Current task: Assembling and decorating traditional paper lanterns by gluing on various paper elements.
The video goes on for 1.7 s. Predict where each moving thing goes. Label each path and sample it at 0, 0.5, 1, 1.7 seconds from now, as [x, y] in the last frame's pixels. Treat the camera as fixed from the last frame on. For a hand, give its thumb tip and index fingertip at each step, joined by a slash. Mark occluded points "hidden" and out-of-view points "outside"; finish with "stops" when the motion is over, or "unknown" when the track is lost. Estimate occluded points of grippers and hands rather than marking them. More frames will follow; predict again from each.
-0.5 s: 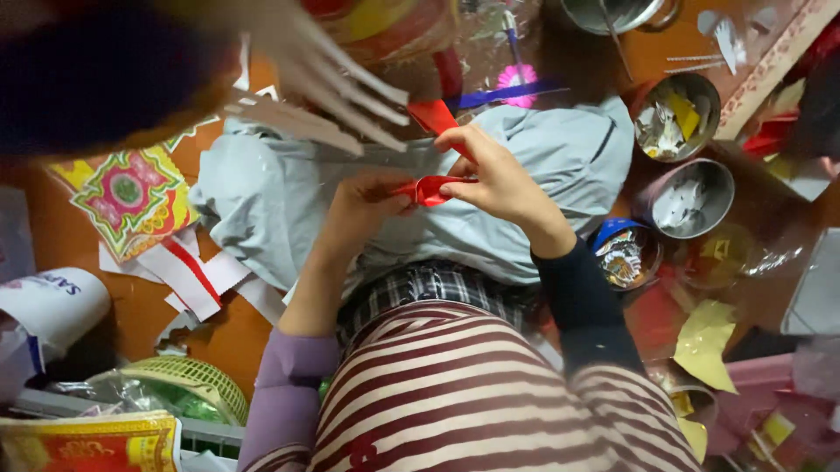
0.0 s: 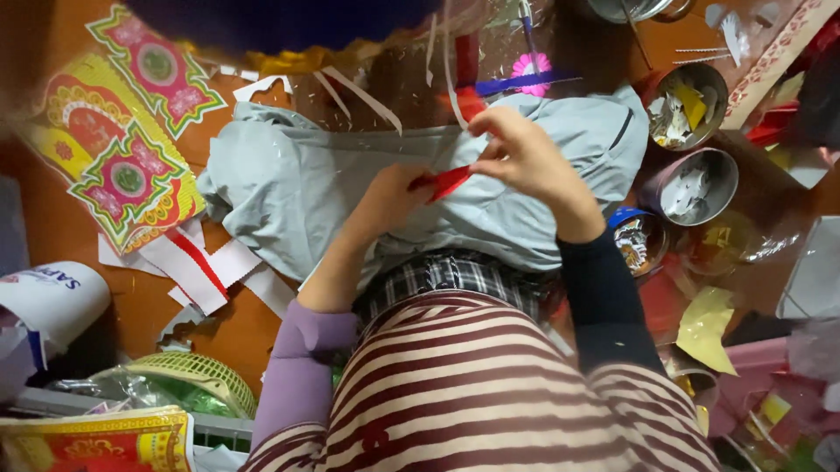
red paper strip: [446, 181] [452, 163] [428, 166] [400, 162]
left hand: [431, 188]/[431, 182] [443, 176]/[440, 168] [429, 180]/[424, 172] [383, 173]/[396, 168]
right hand: [474, 169]/[469, 133] [464, 167]/[469, 129] [483, 135]/[486, 107] [518, 50]/[516, 25]

